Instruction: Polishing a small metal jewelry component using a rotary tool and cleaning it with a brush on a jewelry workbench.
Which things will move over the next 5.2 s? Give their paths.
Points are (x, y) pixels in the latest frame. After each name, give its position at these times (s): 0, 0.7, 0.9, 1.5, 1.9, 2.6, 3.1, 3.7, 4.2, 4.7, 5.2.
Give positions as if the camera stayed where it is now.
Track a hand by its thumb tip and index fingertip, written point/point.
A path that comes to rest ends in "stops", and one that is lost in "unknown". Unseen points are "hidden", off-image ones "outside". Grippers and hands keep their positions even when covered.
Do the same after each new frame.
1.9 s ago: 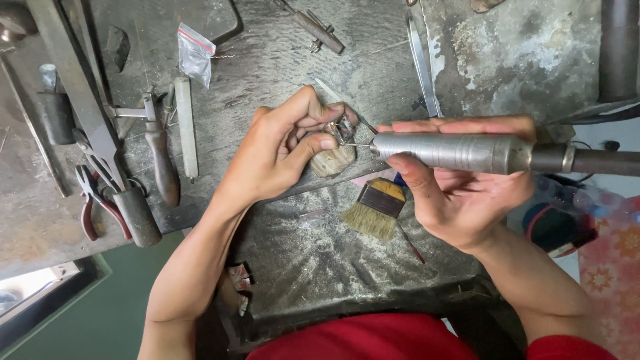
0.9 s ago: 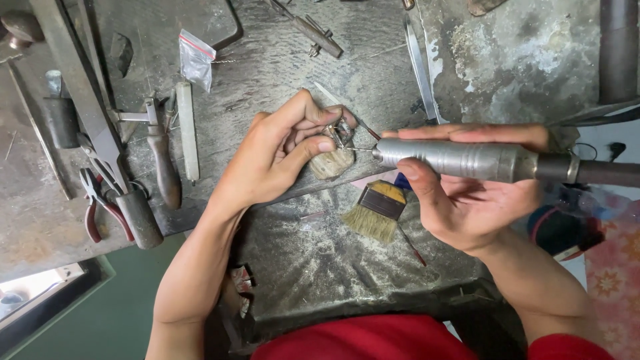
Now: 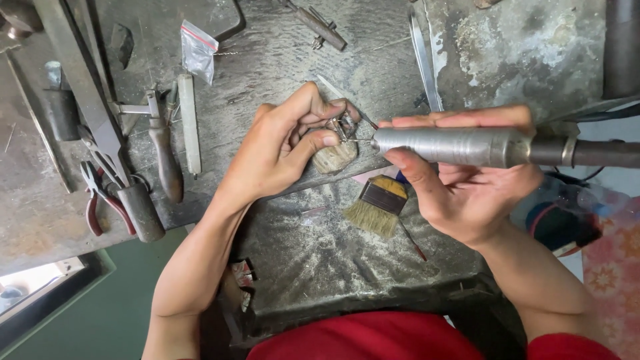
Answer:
silver rotary tool handpiece: (455, 146) (470, 150) (463, 147) (457, 141) (455, 146) (458, 149) (466, 153) (457, 154) (454, 147) (452, 148) (499, 144)
left hand: (343, 133)/(306, 133) (339, 134)/(311, 134) (342, 132)/(311, 131) (343, 136)/(316, 134) (344, 138)/(320, 132) (344, 135)/(318, 133) (339, 132)/(314, 131) (340, 133)/(310, 131) (342, 134)/(312, 132) (342, 136)/(312, 134) (338, 135)/(318, 133)
right hand: (392, 149)/(440, 123) (417, 152)/(472, 130) (408, 150)/(457, 124) (397, 149)/(442, 122) (392, 152)/(438, 124) (398, 151)/(444, 126) (412, 156)/(454, 132) (400, 151)/(447, 129) (389, 155)/(441, 122) (389, 155)/(444, 124) (442, 140)/(506, 117)

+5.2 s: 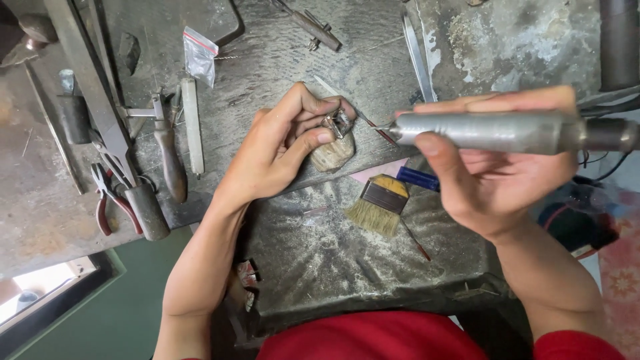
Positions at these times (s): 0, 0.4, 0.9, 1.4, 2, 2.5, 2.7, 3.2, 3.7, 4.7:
silver rotary tool handpiece: (482, 131) (499, 51) (402, 95) stops
square metal ring setting: (338, 123) (328, 129) (310, 204) (307, 236) (312, 236) (310, 232) (308, 234) (318, 229) (337, 201) (339, 204)
flat bristle brush: (380, 203) (380, 203) (380, 203) (381, 213) (368, 243) (363, 243) (383, 202) (380, 225) (374, 228) (374, 228)
left hand: (332, 131)/(312, 129) (325, 143)/(308, 117) (316, 215)/(276, 208) (320, 245)/(280, 235) (323, 247)/(290, 229) (322, 248)/(286, 225) (310, 251)/(283, 217) (314, 242)/(307, 209) (337, 217)/(328, 178) (337, 215)/(330, 183)
right hand: (430, 131)/(489, 105) (508, 60)/(502, 44) (399, 210)/(402, 182) (381, 228)/(384, 199) (382, 263)/(404, 246) (377, 260)/(395, 242) (387, 213)/(410, 197) (377, 229)/(374, 205) (342, 215)/(345, 188) (339, 219)/(345, 186)

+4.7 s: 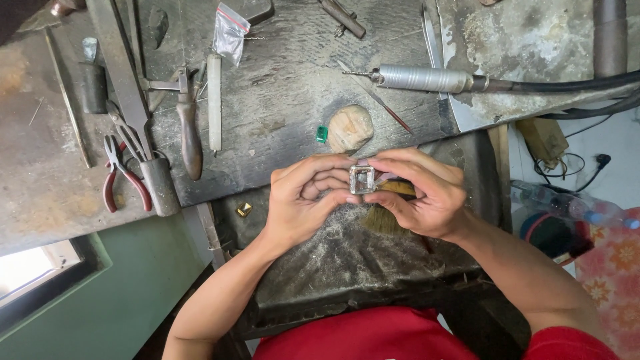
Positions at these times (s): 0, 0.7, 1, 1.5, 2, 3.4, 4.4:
square metal ring setting: (362, 180) (363, 179) (360, 178) (351, 174) (304, 136) (343, 114) (365, 102)
graver with dark bulb handle: outside outside outside outside outside (411, 33) (418, 132)
left hand: (358, 192)/(353, 160) (359, 195)/(352, 163) (362, 195)/(354, 159) (350, 187)/(342, 155) (306, 146)/(295, 128) (354, 130)/(342, 103) (358, 102)/(375, 87)
right hand: (364, 193)/(370, 162) (361, 195)/(369, 163) (366, 193)/(370, 162) (393, 155)/(401, 147) (411, 142)/(421, 122) (403, 46)/outside (390, 133)/(380, 108)

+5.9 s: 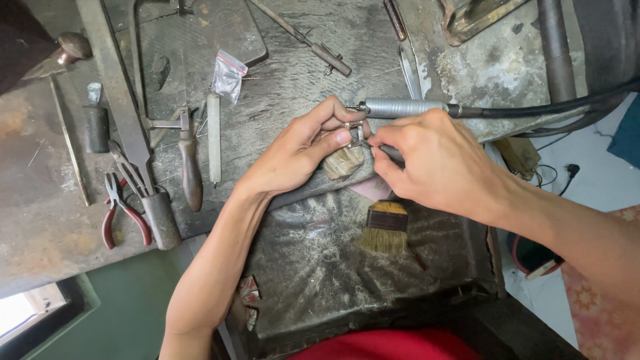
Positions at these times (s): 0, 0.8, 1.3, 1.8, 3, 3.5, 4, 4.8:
silver rotary tool handpiece: (405, 108) (405, 108) (405, 108) (405, 108) (405, 108) (401, 108) (406, 102) (452, 185)
square metal ring setting: (355, 133) (352, 132) (351, 134) (350, 133) (351, 133) (352, 132) (342, 131) (308, 142)
graver with dark bulb handle: (393, 154) (395, 147) (396, 143) hidden (370, 19) (381, 39) stops
pale gray sharpening stone stick: (214, 138) (214, 138) (214, 138) (214, 138) (214, 138) (214, 138) (214, 138) (217, 121)
left hand: (350, 133)/(358, 128) (347, 134)/(345, 132) (349, 135)/(346, 134) (347, 134)/(344, 134) (347, 134)/(352, 130) (347, 134)/(359, 120) (339, 137)/(343, 115) (227, 138)/(208, 152)
right hand: (375, 147)/(374, 148) (380, 149)/(411, 156) (376, 150)/(381, 152) (394, 144)/(403, 158) (375, 30)/(359, 8) (393, 135)/(397, 100) (400, 118)/(401, 94) (438, 194)/(450, 169)

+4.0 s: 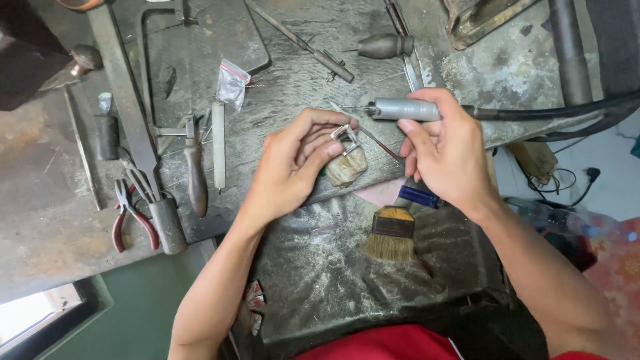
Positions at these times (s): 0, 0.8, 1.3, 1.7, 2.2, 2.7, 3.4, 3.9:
silver rotary tool handpiece: (412, 109) (459, 195) (440, 193) (438, 194) (475, 160) (476, 148) (462, 155) (460, 154)
square metal ring setting: (345, 139) (311, 149) (311, 149) (311, 149) (316, 150) (355, 138) stops
pale gray sharpening stone stick: (219, 145) (223, 128) (346, 219) (345, 220) (235, 155) stops
left hand: (341, 145)/(346, 124) (233, 145)/(214, 158) (350, 226)/(344, 221) (348, 225)/(344, 220) (313, 176)/(313, 138) (344, 141)/(350, 110) (353, 147)/(361, 117) (353, 142)/(352, 135)
right hand: (405, 126)/(406, 101) (443, 203)/(456, 178) (422, 193)/(443, 173) (420, 195)/(445, 174) (454, 164)/(492, 143) (454, 152)/(499, 137) (436, 159)/(485, 139) (434, 155)/(482, 139)

